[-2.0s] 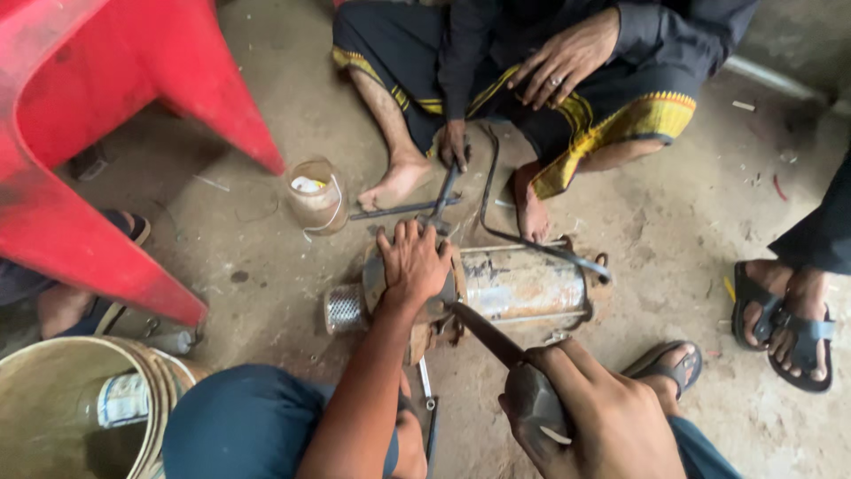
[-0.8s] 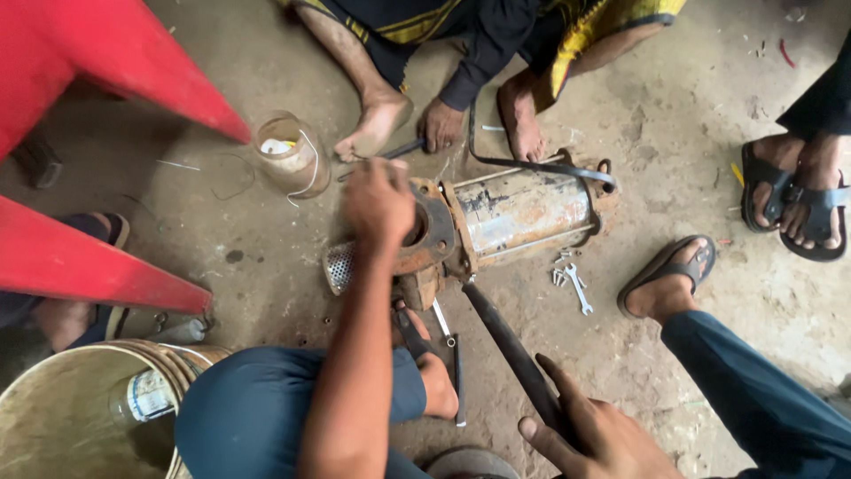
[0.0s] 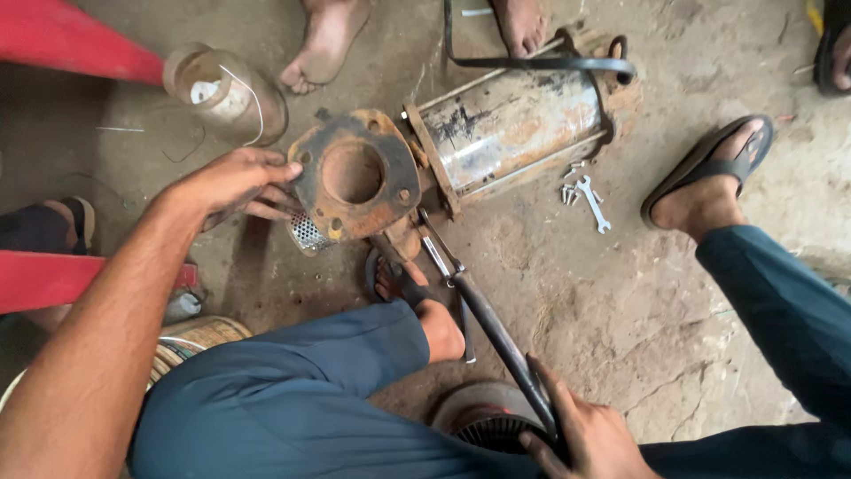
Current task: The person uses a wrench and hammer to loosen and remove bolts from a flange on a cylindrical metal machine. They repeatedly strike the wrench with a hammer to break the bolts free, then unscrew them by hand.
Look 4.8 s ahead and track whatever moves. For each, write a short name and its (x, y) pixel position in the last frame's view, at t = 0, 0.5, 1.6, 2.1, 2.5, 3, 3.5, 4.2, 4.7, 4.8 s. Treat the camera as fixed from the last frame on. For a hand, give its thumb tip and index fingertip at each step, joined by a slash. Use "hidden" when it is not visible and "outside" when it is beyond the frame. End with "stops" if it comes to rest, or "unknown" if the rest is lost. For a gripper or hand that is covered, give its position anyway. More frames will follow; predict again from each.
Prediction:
small sledgehammer with metal pipe handle: (519, 373) (517, 350) (490, 317) (511, 313) (531, 314) (528, 297) stops
long steel ring wrench: (440, 242) (440, 242) (440, 242) (440, 242) (440, 242) (394, 243) (407, 201) (420, 199) (430, 235) (429, 233)
left hand: (293, 168)/(300, 173) (312, 196)/(296, 174) (309, 206)/(298, 182) (301, 191)/(291, 167) (313, 196)/(297, 169) (335, 198)/(281, 137) (338, 199)/(286, 137) (330, 202)/(283, 144) (325, 198)/(270, 135) (327, 198)/(273, 133)
right hand: (529, 435)/(533, 345) (532, 386)/(528, 338) (478, 326)/(492, 302) (495, 316)/(512, 297) (497, 259)/(502, 252) (421, 242)/(439, 259) (437, 240)/(445, 238) (431, 237)/(465, 207) (426, 237)/(442, 235) (425, 237)/(439, 234)

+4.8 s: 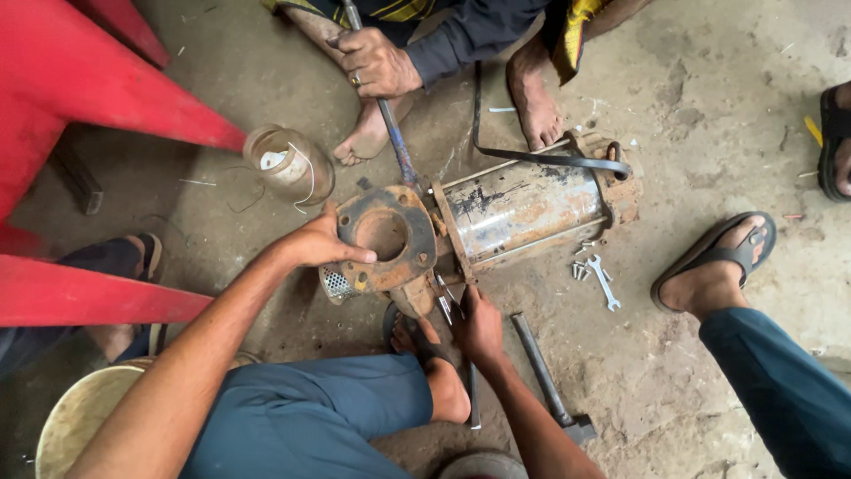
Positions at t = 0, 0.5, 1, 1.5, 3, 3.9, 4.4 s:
long steel ring wrench: (451, 299) (454, 292) (433, 319) (463, 284) (431, 275) (443, 232) (440, 221)
left hand: (369, 261)/(333, 203) (368, 259)/(337, 202) (373, 257)/(332, 198) (381, 255)/(332, 194) (383, 252)/(353, 211) (384, 249)/(331, 192) (383, 250)/(332, 195)
right hand: (451, 305)/(463, 303) (458, 319)/(460, 305) (424, 342)/(433, 320) (490, 296)/(492, 293) (461, 281)/(460, 275) (473, 197)/(484, 209) (464, 192)/(471, 197)

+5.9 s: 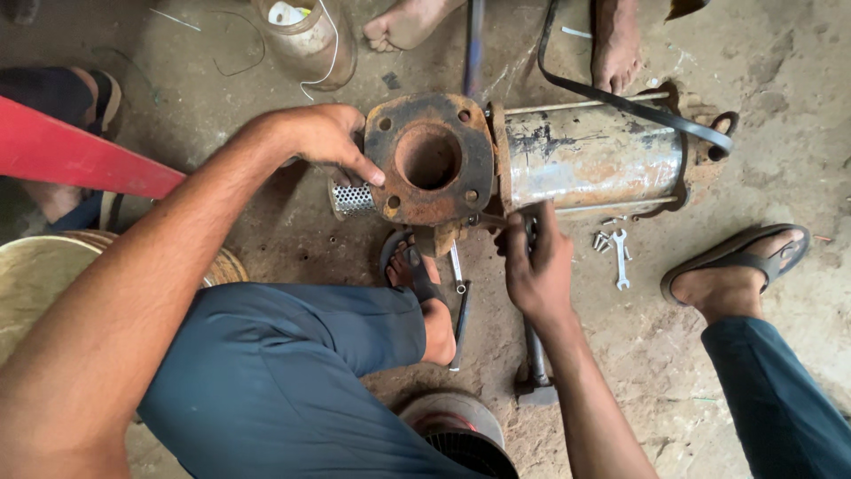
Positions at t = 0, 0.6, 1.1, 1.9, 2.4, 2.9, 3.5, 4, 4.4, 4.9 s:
long steel ring wrench: (505, 224) (487, 254) (476, 258) (473, 267) (465, 267) (467, 254) (452, 253) (457, 243) (469, 243) (481, 253)
left hand: (373, 183)/(359, 150) (373, 184)/(369, 157) (378, 183)/(376, 159) (384, 208)/(364, 138) (389, 225)/(362, 159) (386, 209)/(357, 148) (384, 205)/(366, 135) (388, 194)/(369, 117) (393, 193)/(363, 110) (394, 194)/(370, 120)
right hand: (516, 216)/(517, 224) (496, 270)/(499, 262) (471, 283)/(473, 269) (467, 279)/(513, 257) (466, 260)/(519, 249) (463, 263)/(512, 247) (453, 279)/(459, 270) (454, 279)/(459, 262) (464, 273)/(470, 269) (476, 281)/(478, 283)

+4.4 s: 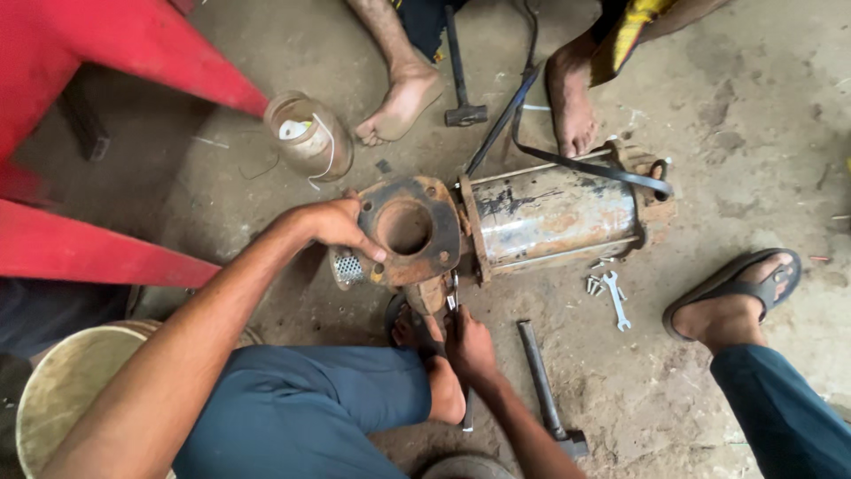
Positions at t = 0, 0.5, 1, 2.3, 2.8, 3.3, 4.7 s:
long steel ring wrench: (455, 295) (464, 301) (452, 306) (476, 304) (481, 291) (473, 300) (479, 251)
right hand: (455, 323)/(460, 318) (464, 327)/(467, 329) (435, 330)/(441, 340) (481, 317)/(482, 310) (475, 297)/(483, 304) (476, 315)/(484, 319) (488, 220)/(485, 244)

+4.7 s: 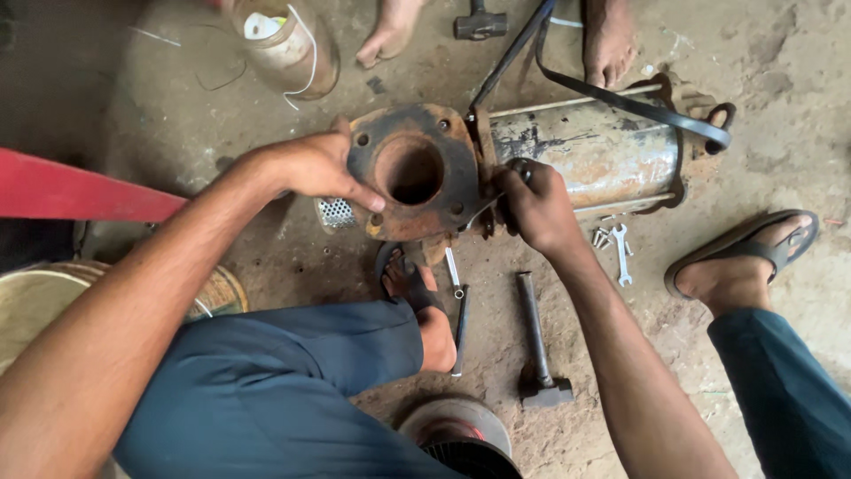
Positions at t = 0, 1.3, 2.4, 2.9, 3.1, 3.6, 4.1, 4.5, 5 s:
long steel ring wrench: (489, 204) (493, 195) (489, 218) (471, 224) (470, 222) (472, 224) (463, 219) (454, 245) (474, 237)
left hand: (376, 207)/(336, 128) (374, 211)/(332, 128) (372, 211)/(326, 119) (401, 177)/(369, 94) (394, 164)/(379, 107) (392, 160)/(373, 105) (392, 157)/(372, 99) (387, 159)/(368, 100) (406, 149)/(392, 91)
right hand: (504, 167)/(497, 195) (501, 150)/(520, 147) (477, 201)/(484, 201) (484, 195)/(477, 208) (484, 197)/(476, 205) (493, 219)/(482, 216) (476, 208)/(464, 218) (474, 252)/(456, 248) (461, 223)/(482, 252)

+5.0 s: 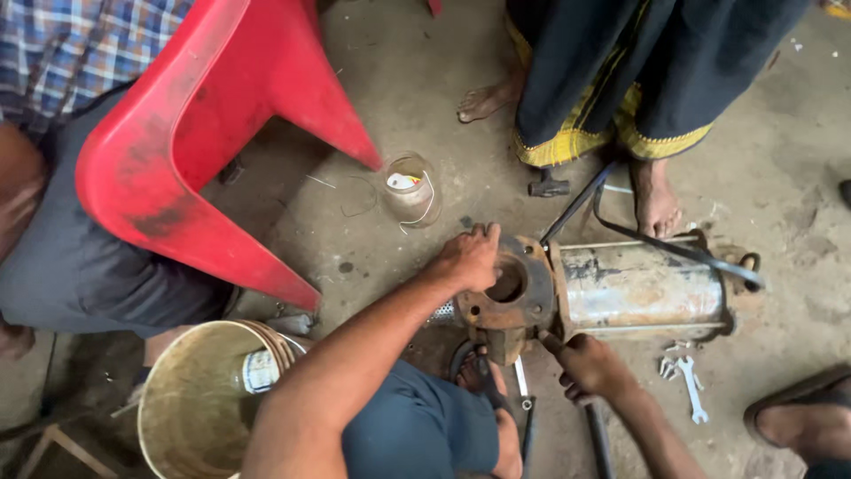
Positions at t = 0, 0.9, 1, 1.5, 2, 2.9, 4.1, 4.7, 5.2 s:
long steel ring wrench: (552, 346) (547, 378) (548, 378) (534, 376) (538, 373) (560, 365) (553, 352) (549, 365) (537, 367)
left hand: (496, 273)/(489, 232) (503, 285)/(495, 246) (501, 285)/(493, 244) (502, 292)/(490, 256) (502, 288)/(487, 252) (498, 281)/(484, 239) stops
right hand: (542, 332)/(559, 361) (545, 397)/(564, 378) (545, 399)/(576, 368) (543, 377)/(567, 361) (545, 387)/(550, 389) (568, 391)/(570, 374) (566, 369)/(568, 375) (538, 378)/(543, 367) (539, 383)/(567, 356)

